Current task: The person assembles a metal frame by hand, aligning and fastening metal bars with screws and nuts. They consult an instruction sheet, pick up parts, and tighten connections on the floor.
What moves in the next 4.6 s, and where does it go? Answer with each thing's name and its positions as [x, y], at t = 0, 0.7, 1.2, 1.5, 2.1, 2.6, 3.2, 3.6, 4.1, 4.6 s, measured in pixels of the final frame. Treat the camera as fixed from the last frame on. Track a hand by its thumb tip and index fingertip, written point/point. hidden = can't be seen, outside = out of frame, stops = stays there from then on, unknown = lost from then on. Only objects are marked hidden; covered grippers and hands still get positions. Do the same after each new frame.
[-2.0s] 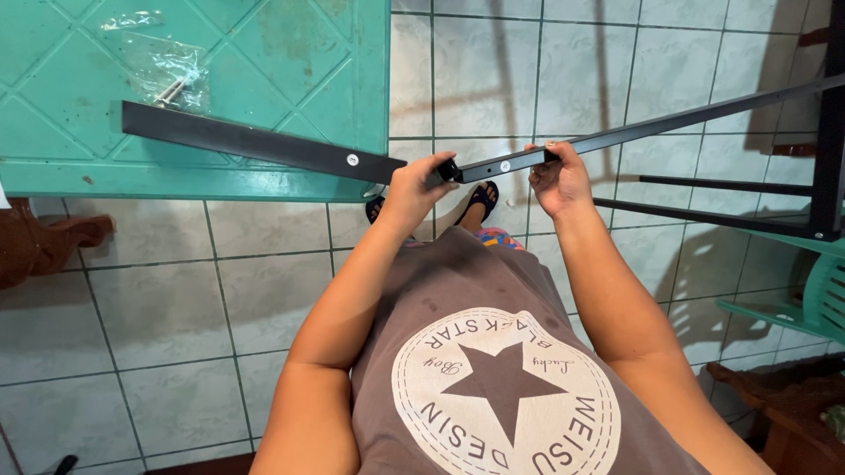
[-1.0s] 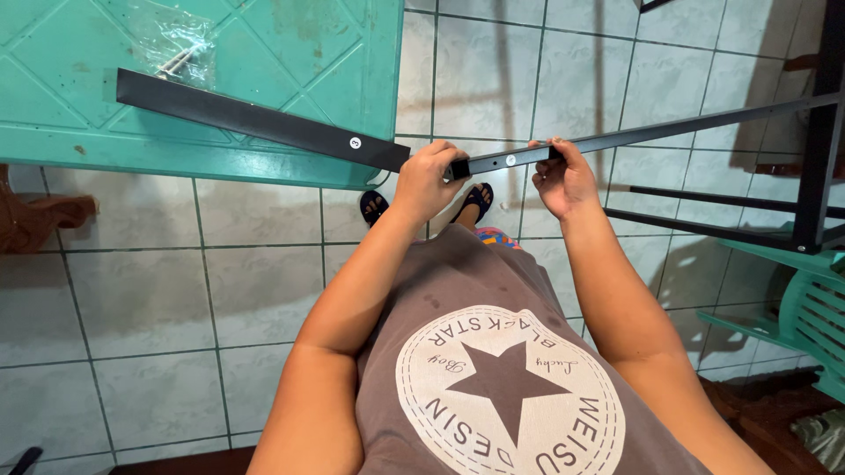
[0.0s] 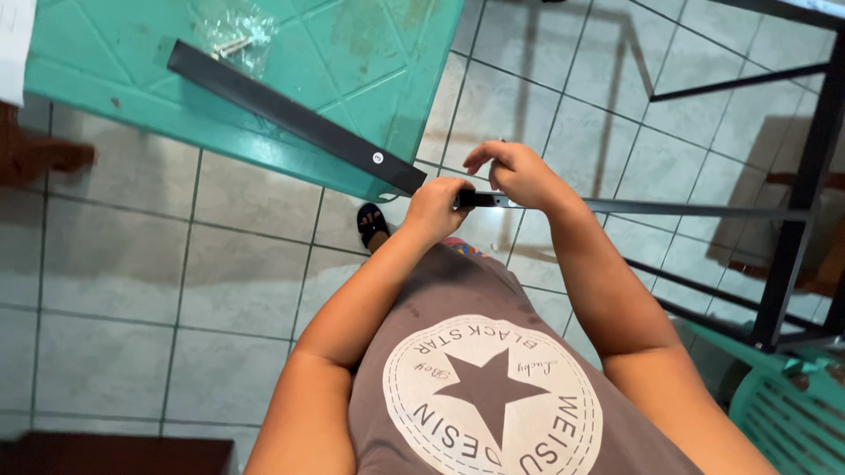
black square metal leg tube: [463, 199] [467, 193] [466, 188] [468, 188] [466, 188] [467, 187] [461, 187] [462, 187] [458, 189] [411, 195]
small clear plastic bolt bag: [234, 36] [234, 36] [239, 32] [240, 26] [234, 22] outside outside outside hidden hidden
silver bolt: hidden hidden hidden hidden hidden [328, 32] [375, 40] [370, 37] [448, 161] hidden
silver bolt: hidden hidden hidden hidden hidden hidden [411, 7] [401, 12] [428, 81] [456, 151]
right hand: [503, 176]/[469, 166] [296, 71]/[260, 54] [275, 80]/[252, 54] [263, 51]/[257, 45] [237, 5]/outside [316, 17]/[332, 1] [382, 40]/[384, 35] [361, 48]/[366, 32] [450, 157]/[449, 158] [441, 200]/[440, 196]

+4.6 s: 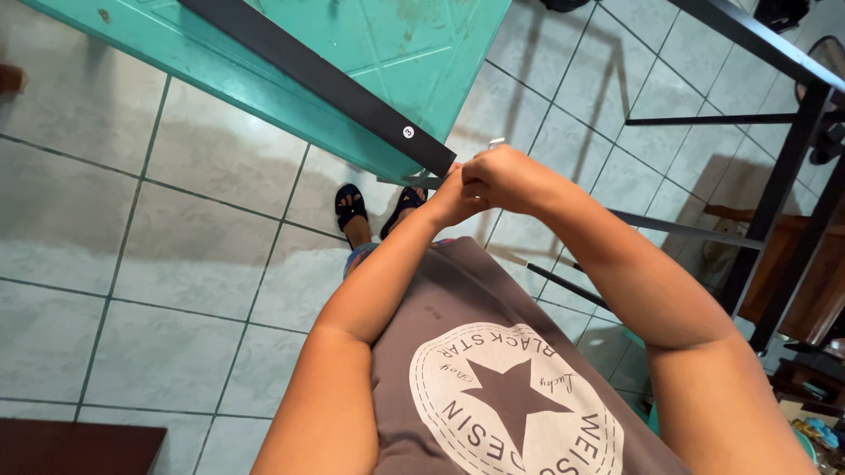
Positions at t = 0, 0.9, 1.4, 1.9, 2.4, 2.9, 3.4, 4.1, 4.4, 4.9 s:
black square metal leg tube: [425, 182] [423, 188] [481, 189] [439, 188] [463, 172] [474, 181] [472, 173] stops
silver bolt: [496, 142] [498, 139] [566, 150] [553, 175] [537, 170] stops
left hand: [495, 196]/[492, 181] [496, 201]/[495, 181] [501, 204]/[511, 186] [494, 202]/[505, 174] [497, 205]/[510, 161] [481, 206]/[489, 168] [485, 191]/[490, 183] [491, 195]/[490, 186] [484, 194]/[485, 184] [483, 190]/[482, 185]
right hand: [473, 192]/[471, 187] [475, 185]/[479, 182] [521, 205]/[526, 178] [511, 206]/[515, 185] [502, 208]/[498, 182] [501, 204]/[504, 180] stops

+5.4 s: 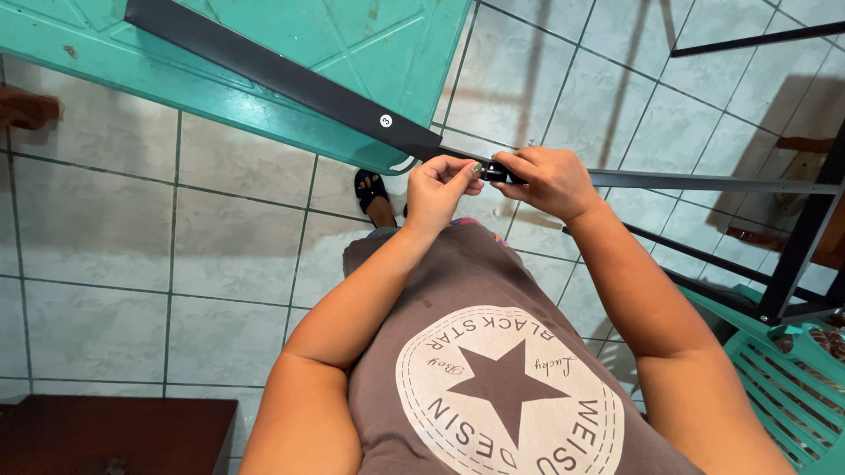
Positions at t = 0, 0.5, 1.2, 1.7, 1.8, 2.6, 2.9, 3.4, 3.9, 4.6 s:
black square metal leg tube: [458, 153] [458, 154] [462, 155] [460, 156] [461, 156] [489, 172] [461, 158] [488, 169] stops

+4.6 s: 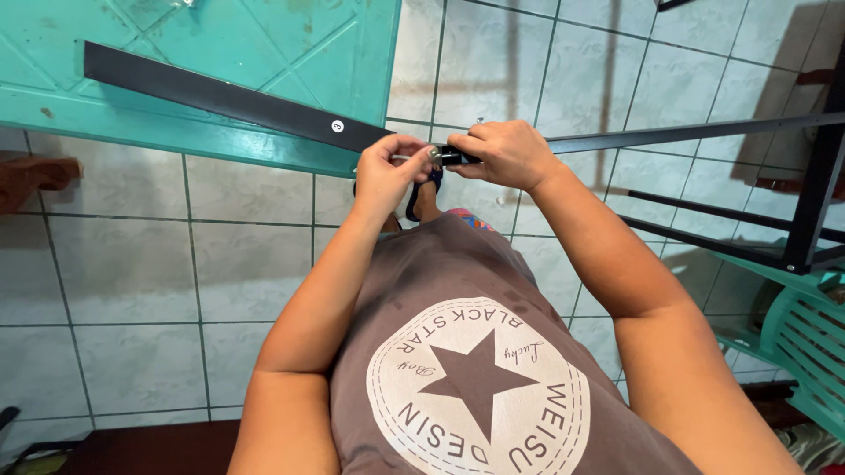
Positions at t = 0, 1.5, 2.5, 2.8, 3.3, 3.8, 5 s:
black square metal leg tube: [442, 156] [445, 154] [402, 152] [404, 158] [400, 165] [395, 170] [358, 196]
silver bolt: [440, 156] [443, 156] [441, 167] [445, 174] [441, 180] hidden [440, 191]
left hand: [428, 149]/[425, 145] [427, 164]/[435, 150] [443, 173]/[448, 147] [446, 183]/[450, 155] [440, 189]/[442, 161] [445, 191]/[447, 162] [428, 187]/[448, 178]
right hand: [453, 164]/[456, 143] [453, 166]/[455, 145] [456, 175]/[457, 154] [466, 176]/[465, 161] [465, 184]/[463, 167] [466, 183]/[464, 167] [482, 189]/[468, 171]

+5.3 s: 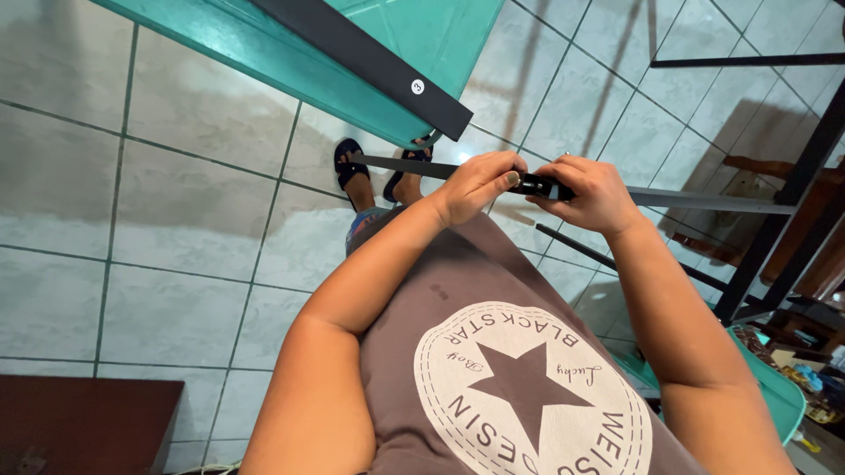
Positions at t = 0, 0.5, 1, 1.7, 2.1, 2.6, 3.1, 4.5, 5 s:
black square metal leg tube: [425, 168] [430, 164] [463, 148] [495, 165] [470, 148] [480, 159] [481, 147] [463, 158] [467, 154]
silver bolt: [523, 183] [532, 184] [529, 184] [524, 185] [517, 182] [515, 175] [511, 167] [510, 166] [515, 159]
left hand: [516, 175]/[522, 170] [525, 176]/[535, 158] [525, 179]/[543, 142] [515, 182]/[518, 136] [504, 194]/[520, 157] [479, 166]/[524, 188] [493, 151]/[537, 135] [498, 146]/[517, 147] [505, 142]/[527, 146]
right hand: [534, 198]/[541, 175] [533, 198]/[539, 172] [530, 200]/[536, 169] [527, 198]/[535, 170] [527, 197]/[534, 170] [529, 193]/[532, 164] [537, 184]/[530, 149] [507, 160]/[503, 155] [510, 154]/[507, 151]

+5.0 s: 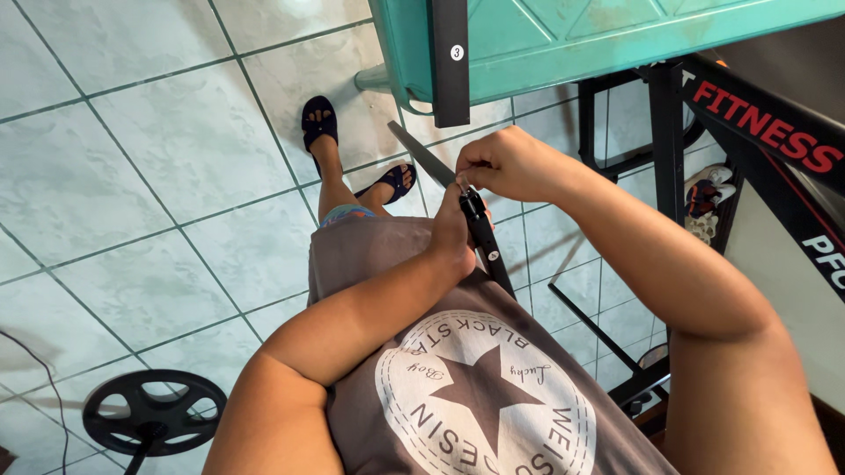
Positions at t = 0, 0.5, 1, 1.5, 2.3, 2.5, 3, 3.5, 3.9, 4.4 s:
black square metal leg tube: [426, 160] [429, 159] [429, 158] [431, 155] [433, 155] [432, 155] [434, 153] [427, 148] [423, 150] [440, 141]
silver bolt: hidden hidden hidden hidden hidden [489, 174] [466, 182] [443, 189] [440, 189] [442, 174]
left hand: [460, 181]/[472, 200] [465, 183]/[479, 198] [461, 182]/[483, 195] [463, 180]/[482, 199] [468, 180]/[480, 194] [464, 180]/[477, 193] [467, 185]/[480, 189] [473, 195]/[477, 193] [460, 183]/[478, 190] [464, 175]/[489, 193]
right hand: [465, 180]/[463, 178] [470, 186]/[471, 180] [471, 184]/[465, 179] [470, 182]/[467, 180] [479, 176]/[466, 173] [485, 190]/[473, 178] [474, 188]/[454, 182] [452, 196]/[451, 185] [452, 193]/[455, 179] [448, 186]/[452, 183]

